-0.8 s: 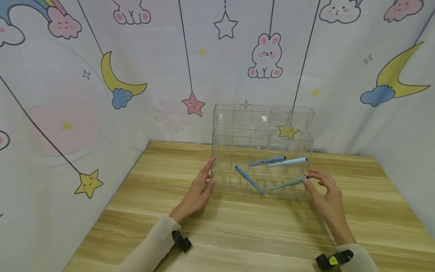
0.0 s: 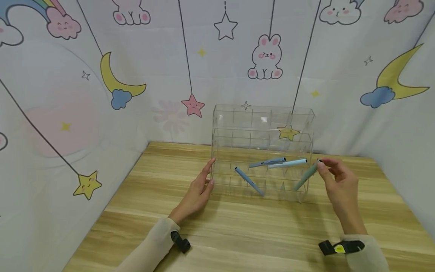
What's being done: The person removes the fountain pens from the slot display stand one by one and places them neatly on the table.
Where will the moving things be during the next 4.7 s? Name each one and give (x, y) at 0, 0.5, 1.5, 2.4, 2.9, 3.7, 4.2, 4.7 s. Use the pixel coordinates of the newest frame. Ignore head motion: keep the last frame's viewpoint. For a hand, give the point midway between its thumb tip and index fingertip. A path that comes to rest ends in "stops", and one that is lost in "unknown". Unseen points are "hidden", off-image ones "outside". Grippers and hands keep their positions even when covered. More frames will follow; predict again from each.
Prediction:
green fountain pen: (307, 176) (315, 176) (322, 185) (318, 185) (314, 184) (320, 194) (315, 198) (309, 202)
right hand: (313, 162) (319, 157) (318, 162) (315, 165) (312, 167) (310, 171) (307, 174) (302, 179)

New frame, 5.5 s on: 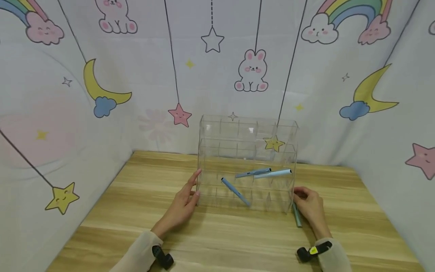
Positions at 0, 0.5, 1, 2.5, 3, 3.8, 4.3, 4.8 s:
right hand: (286, 190) (290, 187) (293, 179) (292, 172) (286, 172) (282, 170) (281, 170) (287, 168)

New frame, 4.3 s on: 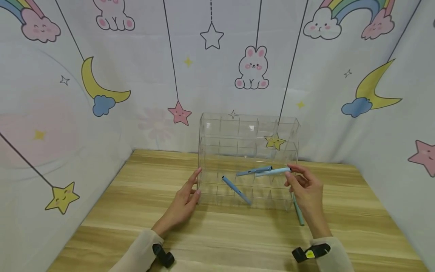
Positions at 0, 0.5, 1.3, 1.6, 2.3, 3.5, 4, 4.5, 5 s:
light blue fountain pen: (274, 172) (279, 171) (290, 169) (293, 168) (303, 172) (313, 181) (317, 186) (313, 192) (313, 196)
right hand: (282, 168) (288, 166) (300, 163) (304, 162) (312, 160) (320, 158) (320, 160) (311, 166) (308, 171)

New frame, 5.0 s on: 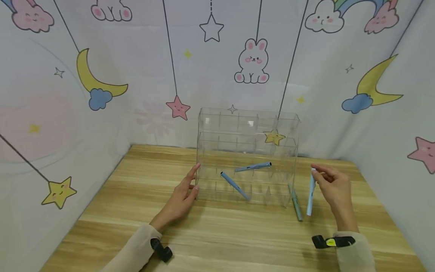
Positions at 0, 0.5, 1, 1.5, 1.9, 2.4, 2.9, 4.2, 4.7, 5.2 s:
light blue fountain pen: (311, 192) (309, 198) (306, 200) (304, 200) (305, 199) (303, 201) stops
right hand: (307, 168) (301, 172) (298, 175) (295, 177) (297, 177) (293, 180) stops

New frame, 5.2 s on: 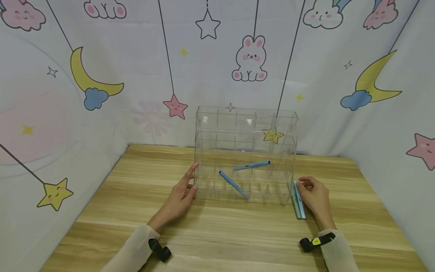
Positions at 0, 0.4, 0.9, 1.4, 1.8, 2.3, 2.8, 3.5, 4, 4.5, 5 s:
right hand: (294, 179) (298, 167) (298, 161) (293, 160) (289, 160) (285, 161) (278, 157) (264, 157) (261, 159) (260, 161) (266, 159)

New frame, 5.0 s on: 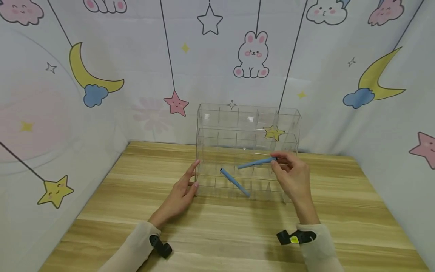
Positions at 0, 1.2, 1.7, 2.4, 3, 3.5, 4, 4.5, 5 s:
darker blue fountain pen: (258, 162) (268, 160) (273, 159) (281, 160) (287, 159) (295, 156) (300, 159) (302, 164) (302, 166)
right hand: (267, 158) (280, 153) (285, 151) (291, 151) (297, 149) (307, 144) stops

